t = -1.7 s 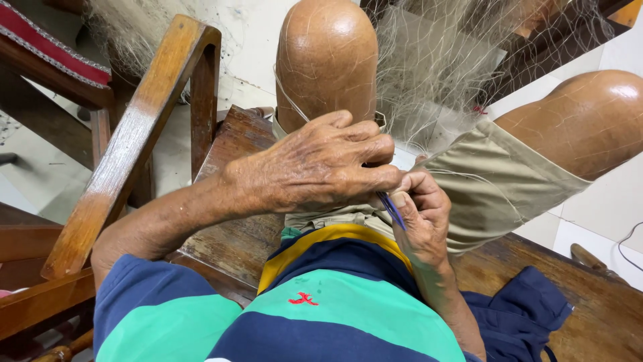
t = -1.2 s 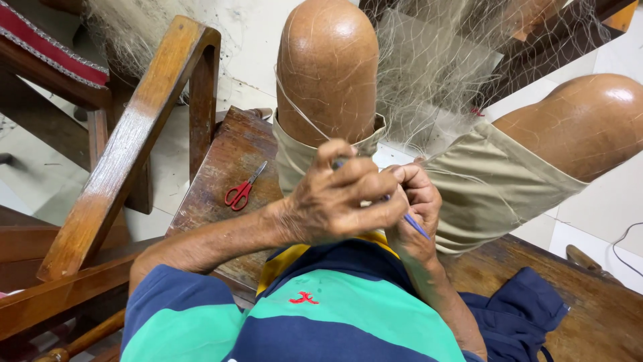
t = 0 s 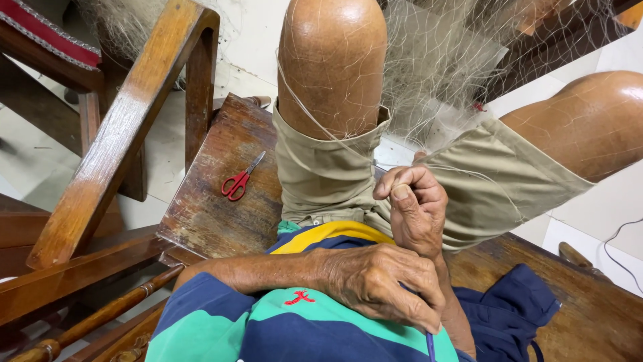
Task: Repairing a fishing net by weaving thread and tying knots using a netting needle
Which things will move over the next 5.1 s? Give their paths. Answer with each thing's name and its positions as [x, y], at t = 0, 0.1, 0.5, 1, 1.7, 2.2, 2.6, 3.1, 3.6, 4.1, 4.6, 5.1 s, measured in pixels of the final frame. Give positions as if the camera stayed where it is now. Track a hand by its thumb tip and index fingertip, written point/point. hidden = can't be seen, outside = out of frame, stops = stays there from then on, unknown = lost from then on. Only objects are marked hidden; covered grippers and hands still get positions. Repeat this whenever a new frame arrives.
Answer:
blue-purple netting needle: [427, 334] [426, 332] [421, 324] [442, 321] [454, 343] [455, 342] [450, 329] [440, 308] [425, 277] [388, 165] [388, 179] [402, 191]
translucent fishing net with white edge cord: [447, 68] [448, 68] [447, 67] [445, 62] [442, 59] [440, 61] [438, 59] [443, 62] [455, 65] [458, 69] [456, 69] [454, 59]
left hand: [415, 322]/[437, 330] [415, 323]/[433, 326] [413, 326]/[430, 325] [428, 321]/[436, 322] [447, 342]/[445, 346] [447, 339]/[444, 340] [451, 348]/[446, 347] [455, 351]/[443, 342] [406, 272]/[424, 267] [372, 143]/[372, 153] [387, 163]/[375, 163] [401, 183]/[403, 182]
right hand: [400, 190]/[398, 189] [401, 189]/[399, 187] [402, 185]/[399, 185] [408, 163]/[405, 168] [402, 147]/[400, 155] [399, 167]/[398, 172] [393, 167]/[393, 175] [389, 165]/[388, 171] [402, 171]/[400, 177] [400, 179]/[395, 185] [393, 176]/[391, 179] [383, 166]/[382, 173]

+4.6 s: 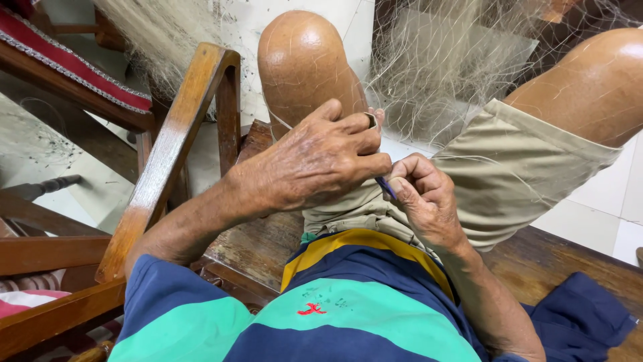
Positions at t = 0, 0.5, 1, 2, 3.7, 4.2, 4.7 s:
blue-purple netting needle: [382, 182] [394, 193] [439, 287] hidden hidden [368, 208] [365, 198]
translucent fishing net with white edge cord: [444, 70] [442, 61] [429, 63] [432, 67] [430, 67] [435, 55] [430, 59]
left hand: [378, 167]/[368, 168] [390, 185]/[395, 184] [449, 310]/[468, 320] [516, 296]/[513, 297] unknown
right hand: [394, 180]/[394, 183] [384, 171]/[386, 178] [387, 176]/[389, 181] [401, 181]/[399, 183] [396, 160]/[397, 167] [415, 153]/[414, 159] [422, 154]/[422, 159]

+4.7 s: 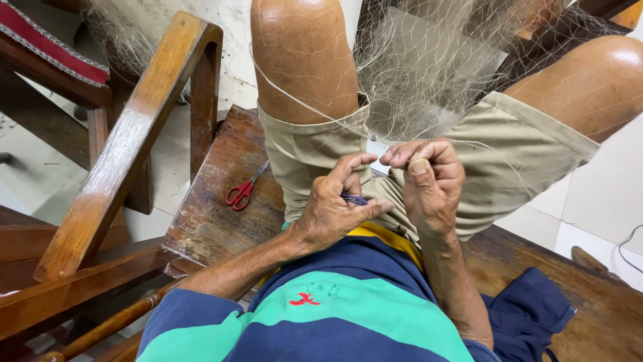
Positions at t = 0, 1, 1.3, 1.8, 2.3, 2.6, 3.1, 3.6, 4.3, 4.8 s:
blue-purple netting needle: [354, 200] [372, 275] [371, 268] [366, 255] [367, 257] [365, 260] [360, 246] [297, 165] [344, 155] [357, 160]
translucent fishing net with white edge cord: [432, 65] [448, 71] [448, 70] [446, 68] [444, 67] [446, 68] [449, 68] [448, 69] [443, 67] [440, 70]
left hand: [386, 203]/[375, 160] [408, 260]/[389, 251] [393, 254]/[374, 250] [374, 235]/[364, 238] [370, 240]/[364, 238] [366, 244]/[362, 241] [357, 238]/[358, 235] [338, 177]/[337, 159] [382, 169]/[369, 130] [402, 173]/[400, 159]
right hand: [417, 160]/[415, 164] [415, 161]/[410, 164] [413, 164]/[409, 167] [414, 162]/[413, 165] [418, 161]/[417, 164] [419, 162]/[419, 164] [419, 160]/[419, 164] [426, 169]/[427, 171] [417, 176]/[415, 180] [413, 181]/[413, 187]

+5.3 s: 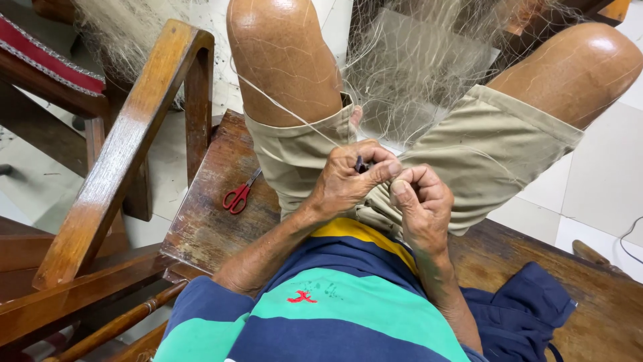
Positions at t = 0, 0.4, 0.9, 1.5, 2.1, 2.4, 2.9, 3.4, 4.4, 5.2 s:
blue-purple netting needle: [361, 165] [363, 165] [357, 171] [360, 169] [330, 160] [332, 174] [364, 170] [379, 158] [416, 202] hidden
left hand: [401, 168]/[399, 168] [400, 162]/[403, 165] [398, 161]/[401, 164] [397, 159]/[398, 170] [361, 168]/[358, 139] [330, 181]/[332, 180] [344, 164]/[350, 163] [371, 148]/[370, 156] [406, 180]/[425, 182] [451, 360]/outside
right hand: [396, 181]/[397, 190] [402, 175]/[404, 183] [403, 174]/[405, 183] [404, 173]/[404, 184] [414, 168]/[413, 178] [417, 162]/[417, 175] [418, 166]/[419, 178] [417, 171]/[419, 184] [412, 166]/[412, 178] [408, 169]/[404, 174]

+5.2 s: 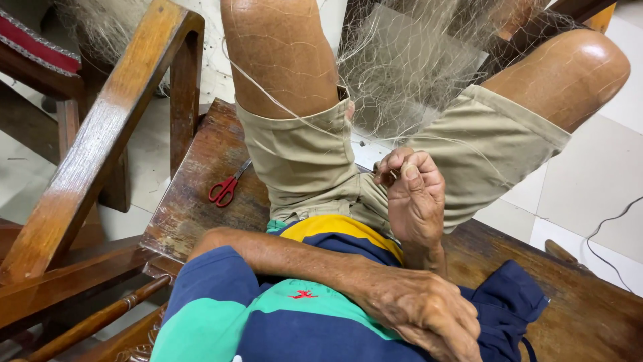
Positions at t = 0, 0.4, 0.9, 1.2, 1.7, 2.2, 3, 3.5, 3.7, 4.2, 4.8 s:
blue-purple netting needle: hidden hidden hidden hidden [459, 256] [363, 175] [381, 186] [385, 192] [386, 193] [389, 205] [342, 183]
left hand: [449, 359]/outside [431, 200]/[439, 200] [488, 243]/[516, 257] [504, 316]/[532, 332] [454, 270]/[445, 273] [388, 182]/[376, 158] [408, 187]/[409, 188] [399, 189]/[398, 191] [399, 190]/[400, 190] [392, 203]/[391, 203] [374, 190]/[360, 172]
right hand: [409, 168]/[405, 173] [412, 164]/[410, 171] [412, 148]/[411, 154] [410, 144]/[410, 152] [419, 130]/[419, 137] [422, 151]/[420, 159] [422, 153]/[415, 162] [411, 159]/[410, 167] [407, 160]/[408, 167] [406, 165]/[416, 157] [415, 169]/[424, 157]

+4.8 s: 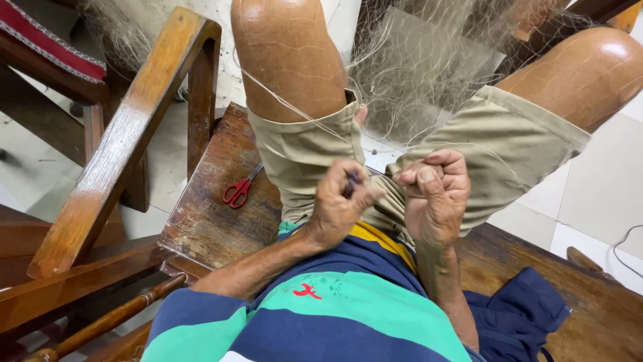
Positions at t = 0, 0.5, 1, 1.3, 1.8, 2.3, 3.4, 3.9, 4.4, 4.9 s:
blue-purple netting needle: [350, 186] [334, 150] [310, 165] [290, 126] [278, 101] [267, 75] [273, 121] [327, 327] [489, 312] [519, 267]
translucent fishing net with white edge cord: [422, 68] [423, 71] [432, 74] [434, 70] [448, 54] [449, 61] [449, 75] [439, 76] [426, 74] [424, 75]
left hand: [382, 193]/[367, 175] [359, 148]/[362, 146] [343, 172]/[350, 163] [311, 139]/[320, 100] outside [283, 77]/[289, 90] [280, 133]/[264, 152] [318, 341]/[334, 340] [471, 315]/[484, 318] [492, 272]/[527, 230]
right hand: [423, 172]/[432, 161] [416, 176]/[412, 167] [527, 176]/[512, 158] [561, 167]/[537, 163] outside outside [512, 248]/[477, 247] [435, 171]/[424, 147] [465, 224]/[447, 201] [508, 268]/[492, 255]

